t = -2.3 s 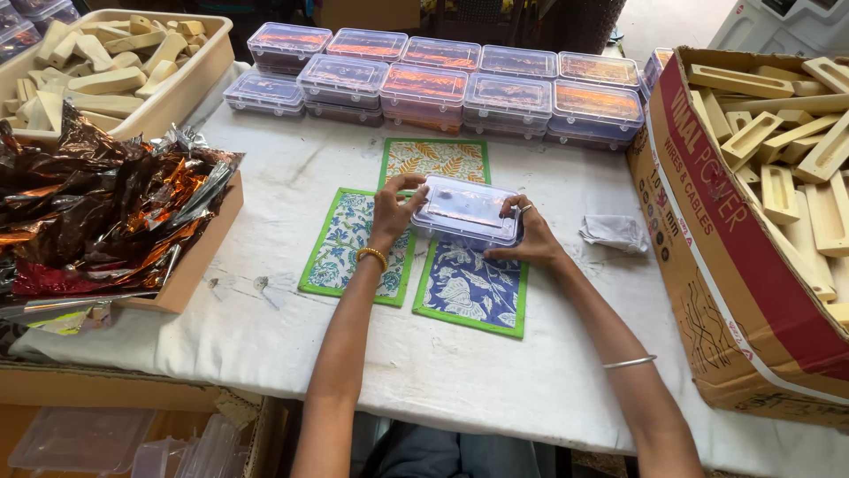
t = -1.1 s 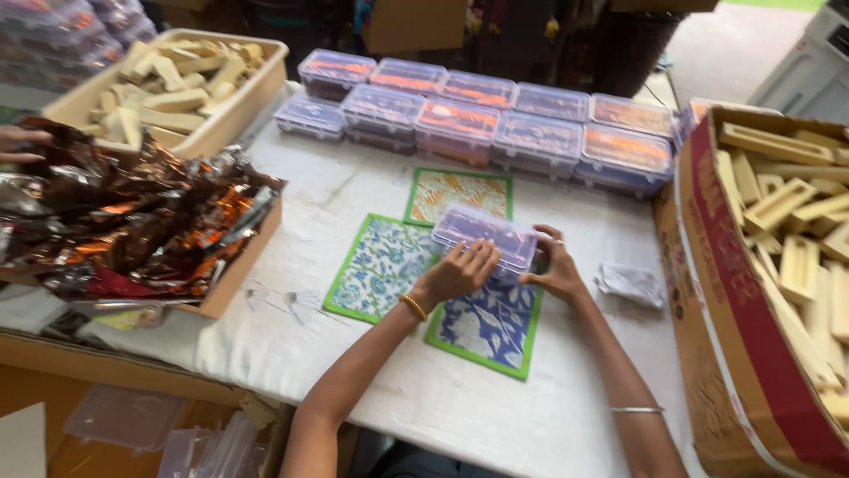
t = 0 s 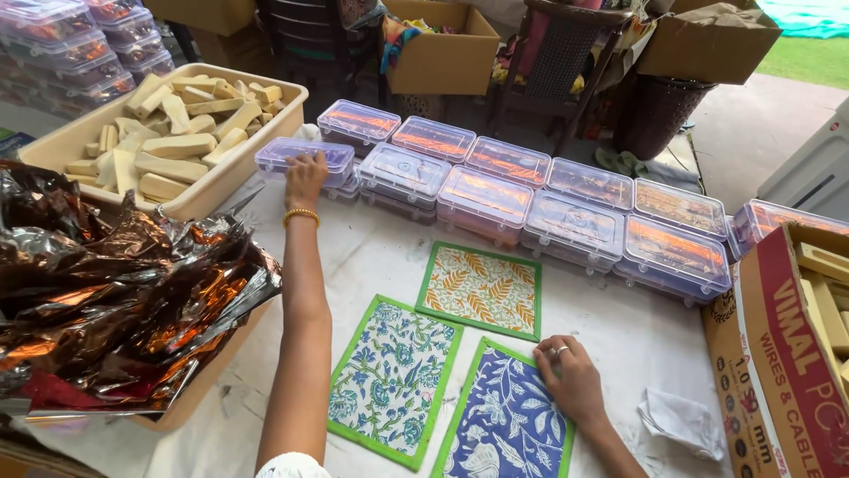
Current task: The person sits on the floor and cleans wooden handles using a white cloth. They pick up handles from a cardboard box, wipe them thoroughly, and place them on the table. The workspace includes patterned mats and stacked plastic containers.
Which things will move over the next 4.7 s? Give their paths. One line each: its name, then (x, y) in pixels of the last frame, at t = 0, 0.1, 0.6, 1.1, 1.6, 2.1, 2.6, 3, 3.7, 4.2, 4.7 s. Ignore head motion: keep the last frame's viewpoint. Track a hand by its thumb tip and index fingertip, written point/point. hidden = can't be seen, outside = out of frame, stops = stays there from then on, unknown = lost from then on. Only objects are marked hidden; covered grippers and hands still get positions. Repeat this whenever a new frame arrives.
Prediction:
clear plastic lidded container: (304, 159) (307, 156) (328, 147) (336, 173) stops
wooden handle with end holes: hidden hidden hidden hidden hidden hidden hidden outside outside (690, 381) (653, 445)
long slotted wooden handle: hidden hidden hidden hidden hidden hidden hidden hidden outside (554, 393) (559, 363)
left hand: (310, 158)/(310, 157) (312, 165)/(315, 162) (328, 181)/(318, 155) (334, 171)/(326, 135) (564, 336)/(549, 271) (601, 453)/(601, 389) (603, 451)/(600, 393) (603, 447)/(602, 392) (607, 443)/(608, 395) (570, 373)/(580, 380) (560, 356)/(557, 324)
right hand: (537, 354)/(541, 350) (536, 354)/(540, 350) (538, 359)/(543, 354) (547, 355)/(551, 358) (598, 259)/(606, 249) outside outside outside outside (570, 347)/(593, 327) (601, 383)/(618, 368)

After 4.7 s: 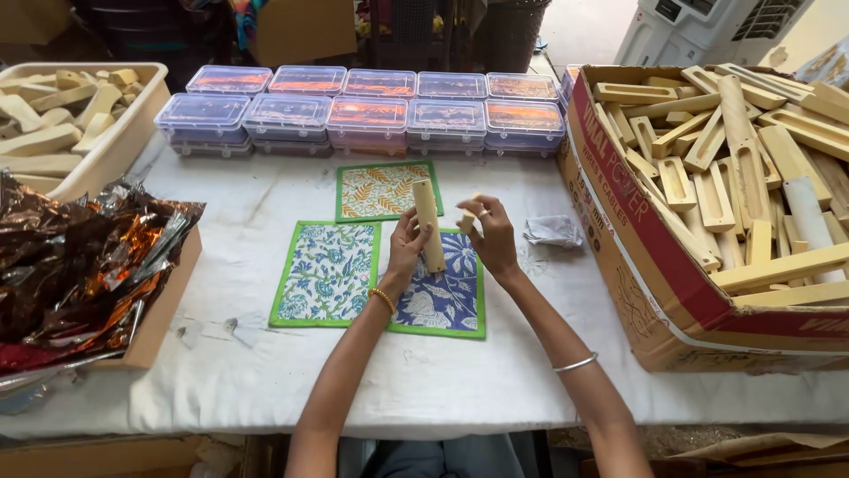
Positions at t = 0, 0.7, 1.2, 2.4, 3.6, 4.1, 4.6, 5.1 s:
white cloth: (553, 231) (553, 231) (553, 231) (553, 231) (553, 231) (529, 220) (475, 248) (451, 215)
wooden handle with end holes: (470, 215) (490, 247) stops
long slotted wooden handle: (428, 226) (441, 225) (640, 75) (653, 135) stops
grooved wooden handle: hidden hidden hidden hidden (445, 217) (418, 224) stops
left hand: (431, 224)/(423, 206) (438, 242)/(438, 231) (407, 227)/(422, 226) (413, 234)/(429, 236) (419, 229)/(441, 230) (411, 237)/(400, 221) (409, 245)/(395, 227) (403, 247)/(397, 225)
right hand: (456, 221)/(461, 204) (427, 259)/(441, 238) (676, 88)/(697, 61) (774, 123)/(777, 125) (458, 168)/(462, 159) (509, 216)/(540, 196) (454, 252)/(468, 236) (444, 215)/(460, 196)

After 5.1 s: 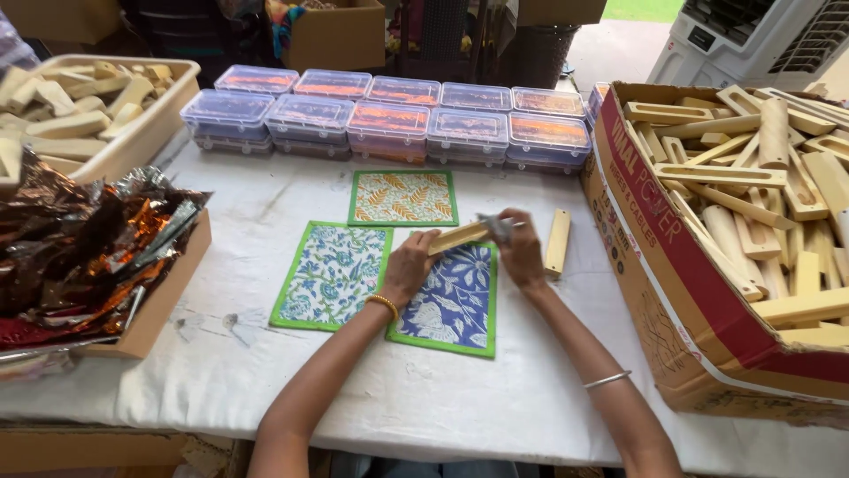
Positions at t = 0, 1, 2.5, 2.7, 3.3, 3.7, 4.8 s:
white cloth: (497, 228) (465, 248) (456, 248) (491, 234) (488, 236) (452, 249) (444, 256)
left hand: (441, 255)/(438, 232) (450, 266)/(449, 236) (446, 261)/(444, 239) (450, 263)/(449, 240) stops
right hand: (488, 229)/(508, 213) (467, 252)/(461, 244) (465, 252)/(460, 246) (499, 239)/(499, 230) (491, 239)/(492, 232) (461, 254)/(457, 242) (458, 254)/(454, 245)

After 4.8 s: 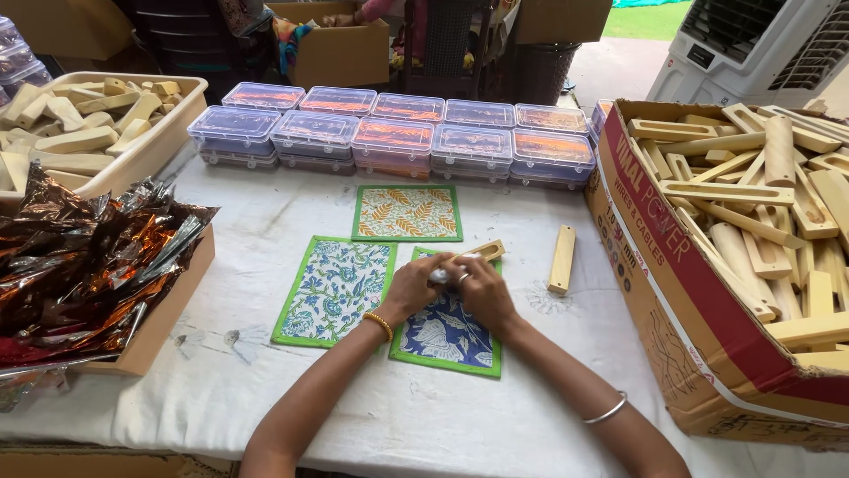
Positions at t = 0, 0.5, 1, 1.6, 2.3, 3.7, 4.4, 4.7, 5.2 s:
white cloth: (440, 275) (467, 261) (489, 250) (492, 251) (486, 256) (472, 252) (480, 252) (453, 246) (454, 242)
grooved wooden handle: (470, 259) (464, 262) (464, 263) (464, 263) (452, 256) (454, 253) (457, 255) (451, 251) (449, 251)
left hand: (446, 282)/(452, 255) (451, 283)/(451, 255) (453, 286)/(452, 256) (454, 286)/(453, 258) (445, 269)/(439, 240) (440, 261)/(433, 228) (434, 252)/(432, 231) (440, 258)/(436, 228) (445, 261)/(442, 230)
right hand: (456, 271)/(452, 263) (481, 260)/(478, 251) (495, 254)/(492, 244) (494, 254)/(492, 244) (482, 263)/(491, 236) (480, 259)/(469, 243) (491, 251)/(477, 255) (463, 258)/(448, 256) (459, 258)/(455, 255)

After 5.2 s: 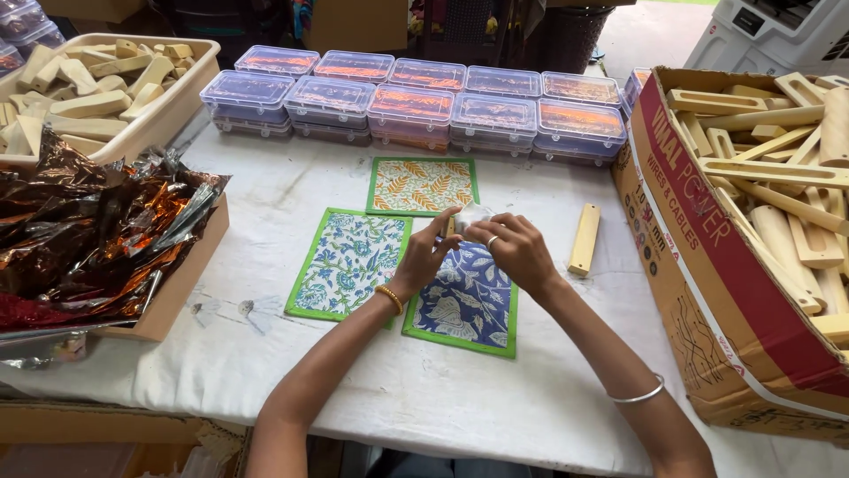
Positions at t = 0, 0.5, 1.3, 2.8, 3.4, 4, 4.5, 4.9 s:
white cloth: (472, 219) (500, 223) (473, 232) (479, 241) (476, 241) (513, 223) (491, 235) (505, 228)
grooved wooden handle: (467, 228) (473, 231) (470, 230) (497, 231) (504, 233) (484, 237) (492, 237) (485, 236)
left hand: (462, 238)/(460, 206) (457, 236)/(456, 205) (464, 244)/(461, 205) (469, 261)/(464, 236) (463, 261)/(461, 236) (461, 254)/(460, 220) (462, 257)/(465, 230) (463, 258)/(462, 229)
right hand: (476, 236)/(473, 232) (504, 239)/(501, 239) (469, 248)/(466, 239) (492, 248)/(486, 241) (490, 250)/(482, 236) (510, 231)/(512, 215) (498, 238)/(499, 233) (517, 240)/(509, 219)

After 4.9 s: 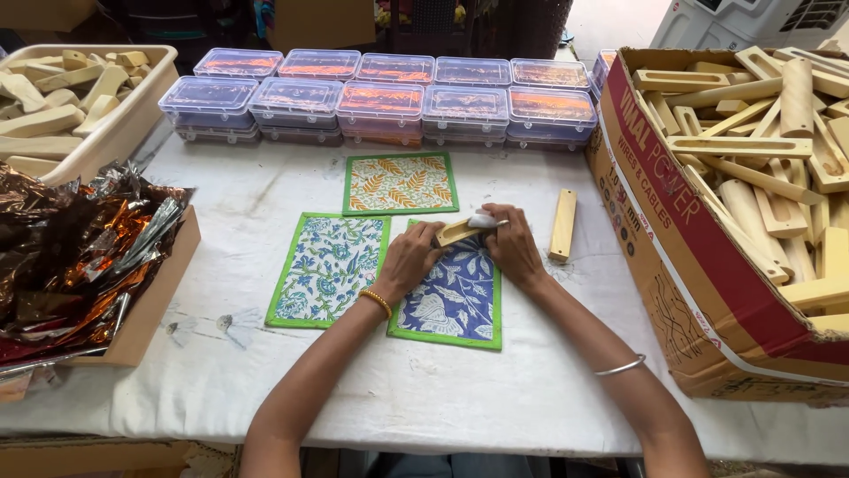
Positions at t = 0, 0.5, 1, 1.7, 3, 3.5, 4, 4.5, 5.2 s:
white cloth: (483, 220) (487, 217) (442, 239) (458, 227) (462, 223) (455, 223) (491, 204) (450, 227) (490, 210)
grooved wooden handle: (463, 230) (459, 229) (473, 224) (469, 226) (472, 225) (473, 219) (468, 230) (484, 228) (465, 228)
right hand: (495, 231)/(486, 211) (489, 227)/(484, 220) (458, 244)/(450, 237) (463, 243)/(456, 238) (461, 247)/(453, 238) (454, 252)/(448, 227) (487, 220)/(491, 211) (458, 246)/(448, 225) (498, 218)/(494, 201)

